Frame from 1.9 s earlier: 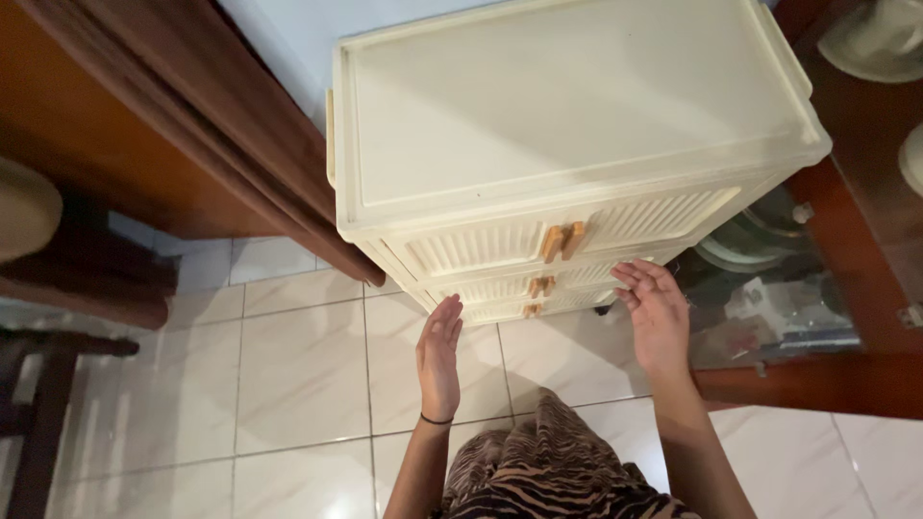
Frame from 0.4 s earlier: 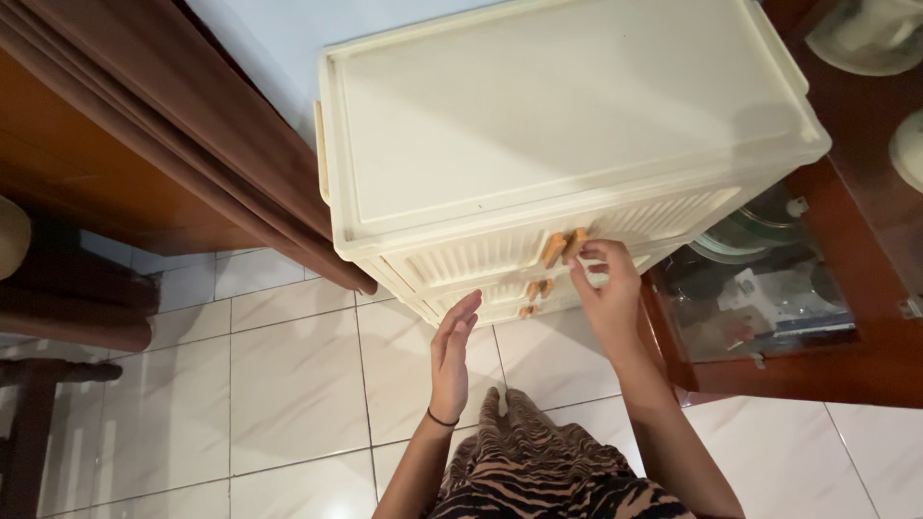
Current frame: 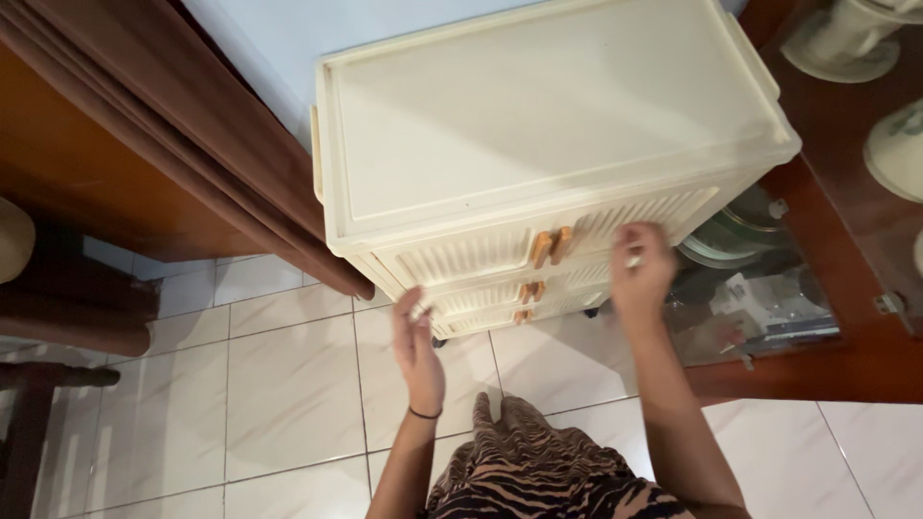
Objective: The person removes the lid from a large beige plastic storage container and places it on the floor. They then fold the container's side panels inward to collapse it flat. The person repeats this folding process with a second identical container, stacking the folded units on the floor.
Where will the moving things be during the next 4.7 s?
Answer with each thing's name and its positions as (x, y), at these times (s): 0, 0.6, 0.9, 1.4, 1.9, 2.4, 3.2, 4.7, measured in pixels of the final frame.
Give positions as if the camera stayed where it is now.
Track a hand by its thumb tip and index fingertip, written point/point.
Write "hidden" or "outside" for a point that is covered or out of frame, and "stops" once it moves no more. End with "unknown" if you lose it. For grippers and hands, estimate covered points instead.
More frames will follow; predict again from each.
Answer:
cream rectangular plastic lid: (541, 112) (541, 112) (522, 125) (501, 153) (502, 193) (446, 218) (343, 309) (417, 262)
cream wheeled plastic storage cabinet: (534, 274) (534, 274) (525, 284) (501, 310) (486, 335) (447, 348) (372, 367) (430, 320)
ribbed cream door panel with orange handles: (551, 242) (551, 242) (531, 255) (497, 289) (480, 314) (431, 323) (330, 348) hidden
left hand: (423, 319)/(420, 293) (391, 309)/(362, 279) (400, 317)/(367, 289) (466, 338)/(441, 302) (484, 366)/(471, 328) (473, 388)/(465, 348) (554, 481)/(508, 411) (449, 453)/(435, 440)
right hand: (618, 240)/(624, 232) (667, 215)/(716, 180) (663, 224)/(715, 195) (649, 275)/(710, 245) (645, 333)/(719, 306) (598, 375)/(672, 360) (525, 449)/(560, 410) (537, 398)/(546, 389)

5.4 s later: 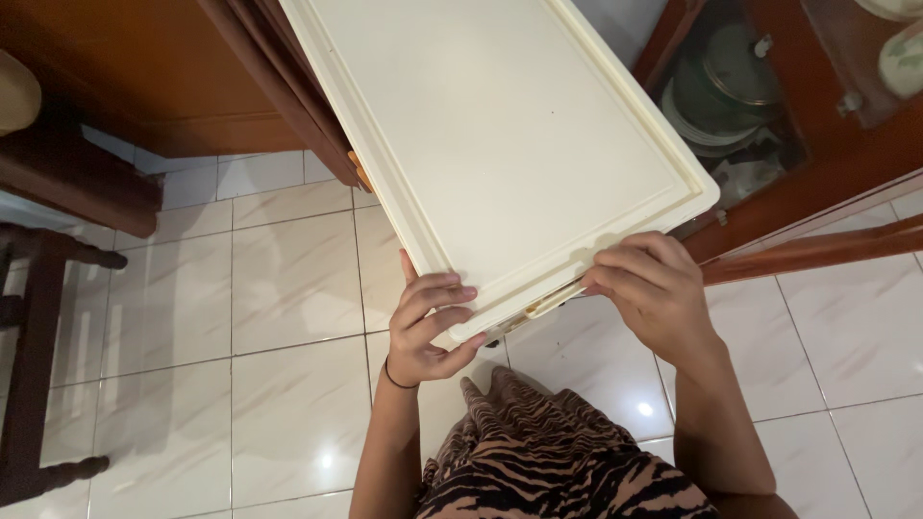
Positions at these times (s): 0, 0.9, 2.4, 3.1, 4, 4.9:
cream rectangular plastic lid: (487, 115) (472, 116) (479, 89) (521, 134) (472, 122) (473, 184)
cream wheeled plastic storage cabinet: (461, 205) (457, 203) (456, 200) (450, 269) (474, 287) (525, 297)
ribbed cream door panel with orange handles: hidden hidden hidden (419, 243) (439, 268) (551, 288)
left hand: (485, 332)/(466, 322) (484, 335)/(463, 323) (413, 243)/(432, 235) (416, 218)/(437, 189) (491, 261)/(473, 225) (462, 346)/(446, 318)
right hand: (586, 285)/(592, 274) (595, 309)/(597, 305) (461, 319)/(454, 308) (525, 357)/(531, 357) (634, 296)/(649, 304) (748, 151)/(743, 132)

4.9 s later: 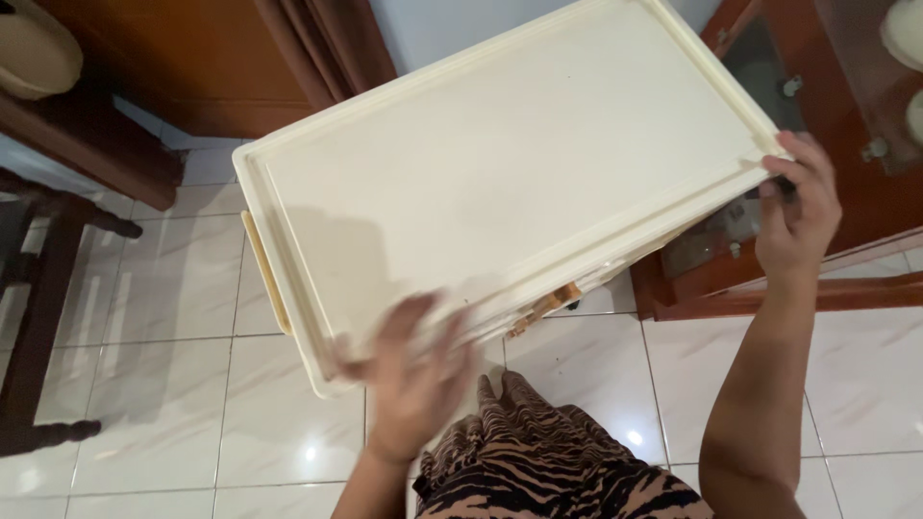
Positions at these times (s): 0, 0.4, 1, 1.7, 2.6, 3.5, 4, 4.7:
cream rectangular plastic lid: (498, 185) (517, 177) (513, 165) (526, 149) (545, 144) (561, 163) (553, 157) (533, 170)
cream wheeled plastic storage cabinet: (537, 300) (524, 304) (521, 293) (505, 268) (511, 265) (517, 277) stops
left hand: (471, 340)/(460, 310) (315, 369)/(323, 335) (363, 377)/(375, 347) (489, 375)/(502, 355) (496, 337)/(481, 316) (506, 356)/(502, 358) (500, 343)/(488, 343) (402, 357)/(395, 325)
right hand: (765, 184)/(763, 165) (576, 286)/(573, 270) (580, 250)/(558, 250) (659, 169)/(656, 168) (534, 349)/(544, 315) (540, 363)/(557, 333) (569, 390)/(582, 329) (462, 421)/(463, 355)

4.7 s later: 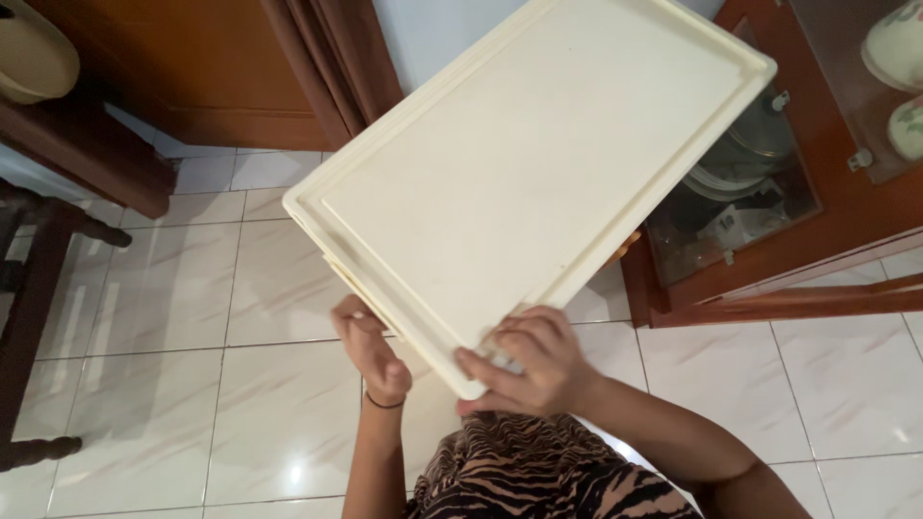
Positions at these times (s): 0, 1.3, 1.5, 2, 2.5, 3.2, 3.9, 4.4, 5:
cream rectangular plastic lid: (526, 173) (501, 173) (498, 176) (519, 193) (520, 189) (550, 184) (593, 257) (711, 428) outside
cream wheeled plastic storage cabinet: (512, 277) (512, 314) (513, 315) (502, 336) (503, 336) (497, 294) stops
ribbed cream door panel with orange handles: hidden (552, 284) (550, 286) (537, 321) (540, 324) stops
left hand: (396, 358)/(389, 327) (341, 334)/(293, 296) (338, 327)/(288, 291) (334, 308)/(269, 252) (339, 292)/(271, 234) (353, 305)/(281, 241) (418, 333)/(354, 251) (578, 446)/(571, 360) (677, 459)/(671, 422)
right hand: (456, 421)/(457, 355) (752, 164)/(777, 136) (749, 177)/(765, 150) (771, 274)/(794, 250) (793, 282)/(804, 254) (815, 300)/(821, 266) (871, 448)/(890, 405) outside outside

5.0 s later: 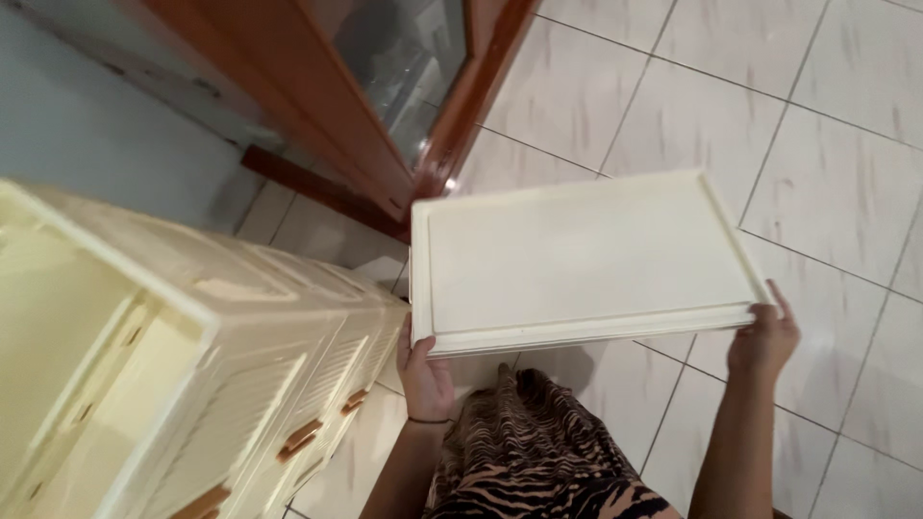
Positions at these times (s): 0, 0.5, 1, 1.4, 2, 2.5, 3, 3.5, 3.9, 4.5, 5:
cream rectangular plastic lid: (577, 262) (574, 282) (574, 272) (576, 263) (580, 247) (608, 251) stops
left hand: (430, 338)/(412, 310) (480, 328)/(460, 310) (491, 310)/(475, 304) (488, 313)/(476, 313) (479, 333)/(471, 333) (474, 342)/(467, 339) (484, 351)/(469, 334) (453, 449)/(436, 431) outside outside outside
right hand: (754, 306)/(766, 279) (631, 309)/(623, 313) (571, 294)/(572, 295) (566, 283)/(570, 282) (565, 255)/(569, 256) (601, 224)/(596, 229) (579, 263)/(575, 257) (504, 297)/(494, 292) (433, 449)/(425, 445) (398, 517)/(392, 508) (474, 340)/(458, 323)

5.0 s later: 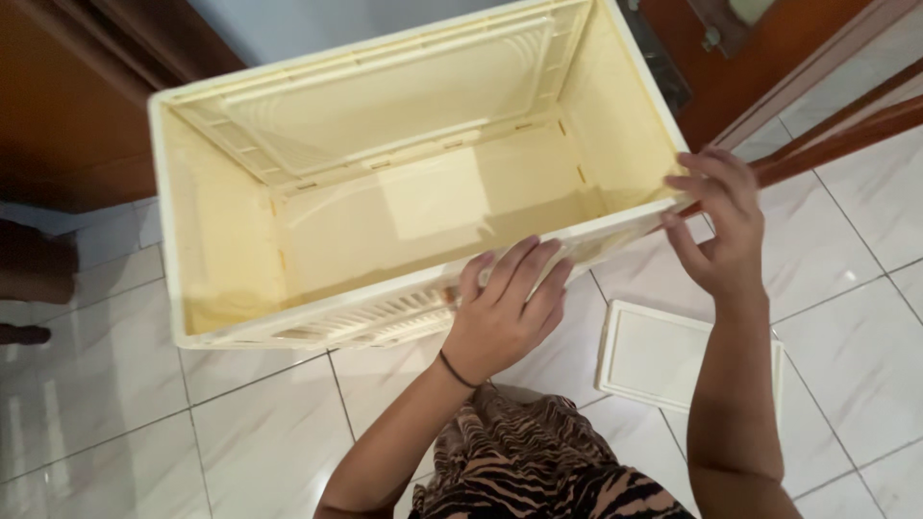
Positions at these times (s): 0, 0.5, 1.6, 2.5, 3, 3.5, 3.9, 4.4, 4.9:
ribbed cream door panel with orange handles: (454, 294) (454, 294) (431, 302) (415, 291) (413, 293) (377, 316) (370, 321) (360, 330) (347, 322)
left hand: (558, 287)/(561, 261) (638, 226)/(625, 193) (644, 289)/(635, 256) (619, 257)/(625, 250) (620, 262)/(614, 215) (410, 298)/(356, 266) (137, 352)/(96, 339) (154, 354)/(103, 341) (171, 363)/(125, 364)
right hand: (662, 209)/(672, 182) (638, 222)/(641, 194) (653, 277)/(637, 234) (659, 247)/(633, 241) (660, 262)/(635, 253) (579, 289)/(573, 276) (448, 314)/(455, 281) (430, 298)/(451, 261) (438, 268)/(460, 227)

